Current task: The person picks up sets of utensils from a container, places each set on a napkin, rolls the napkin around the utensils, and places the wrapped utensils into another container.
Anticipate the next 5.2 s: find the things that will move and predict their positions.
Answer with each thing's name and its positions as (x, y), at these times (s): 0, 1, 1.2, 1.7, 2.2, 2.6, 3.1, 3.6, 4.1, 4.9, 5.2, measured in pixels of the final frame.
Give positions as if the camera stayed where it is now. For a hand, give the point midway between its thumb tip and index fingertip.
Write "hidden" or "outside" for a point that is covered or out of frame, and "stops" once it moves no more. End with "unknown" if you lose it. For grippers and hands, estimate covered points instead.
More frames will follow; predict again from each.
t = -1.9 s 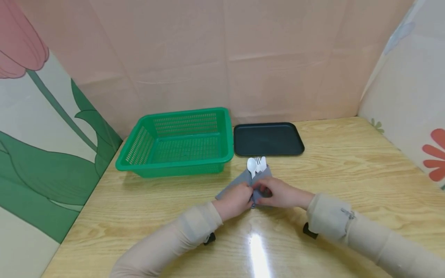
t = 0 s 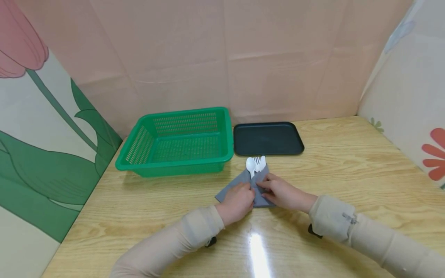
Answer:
left hand: (260, 200) (257, 202) (257, 201) (240, 190) (230, 194) (228, 195) (231, 193) (233, 190) (237, 187) (245, 185) (247, 184)
right hand: (268, 190) (262, 195) stops

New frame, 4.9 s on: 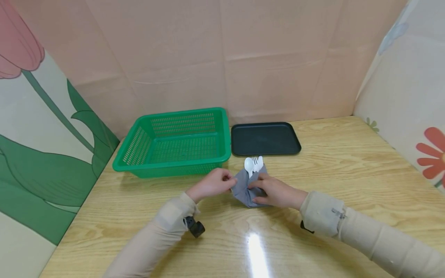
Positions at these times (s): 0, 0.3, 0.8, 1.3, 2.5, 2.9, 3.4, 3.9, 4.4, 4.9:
gray cloth napkin: (248, 189) (250, 189) (252, 189) (255, 189) (258, 189) stops
left hand: (243, 185) (245, 184) (250, 183) (258, 183) (267, 183) (268, 184) (271, 185) (273, 185) (277, 185) (279, 185)
right hand: (260, 195) (259, 195) (259, 195) (260, 195) (263, 196) (265, 197) (266, 198) (265, 193) (271, 194) (275, 193)

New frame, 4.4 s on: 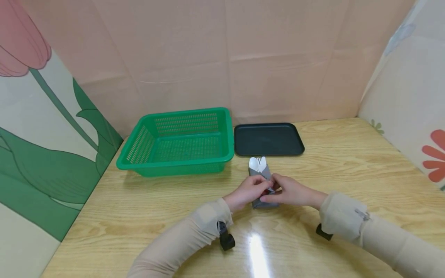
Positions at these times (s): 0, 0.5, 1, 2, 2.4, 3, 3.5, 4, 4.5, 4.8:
left hand: (280, 186) (281, 186) (279, 189) (275, 194) (275, 195) (275, 198) (279, 194) stops
right hand: (273, 194) (278, 193) (281, 193) (282, 192) (285, 192) (293, 200) (291, 201) (291, 201) (289, 191) (282, 194)

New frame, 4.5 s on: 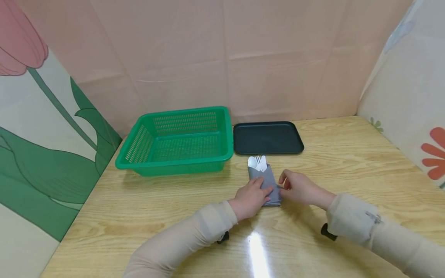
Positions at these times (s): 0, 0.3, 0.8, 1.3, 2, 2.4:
left hand: (280, 193) (280, 193) (279, 192) (274, 189) (268, 185) (269, 189)
right hand: (288, 189) (281, 193) (280, 193) stops

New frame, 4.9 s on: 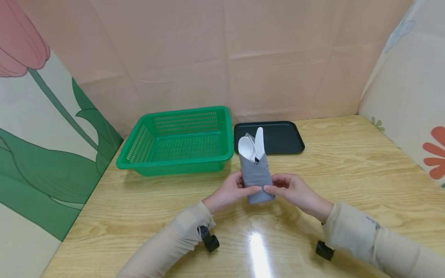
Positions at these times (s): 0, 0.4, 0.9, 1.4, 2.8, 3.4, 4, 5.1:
gray cloth napkin: (257, 179) (255, 178) (253, 176) (253, 175) (251, 175) (251, 174) (250, 172) (227, 150)
white plastic utensil set: (252, 147) (248, 145) (248, 143) (248, 142) (248, 142) (248, 140) (246, 137) (220, 117)
left hand: (267, 181) (266, 179) (265, 178) (264, 177) (261, 178) (261, 176) (260, 174) (238, 150)
right hand: (272, 184) (272, 183) (270, 182) (270, 180) (270, 180) (270, 184) (269, 186) (254, 157)

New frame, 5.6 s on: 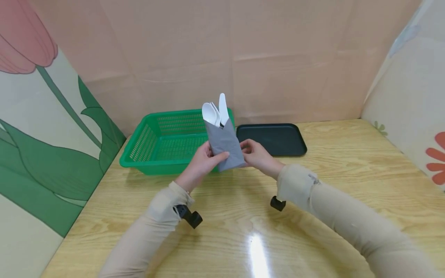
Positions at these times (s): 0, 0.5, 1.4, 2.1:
gray cloth napkin: (225, 145) (219, 141) (206, 122) (204, 109)
white plastic utensil set: (216, 114) (210, 109) (201, 91) (204, 82)
left hand: (234, 146) (228, 142) (215, 124) (213, 112)

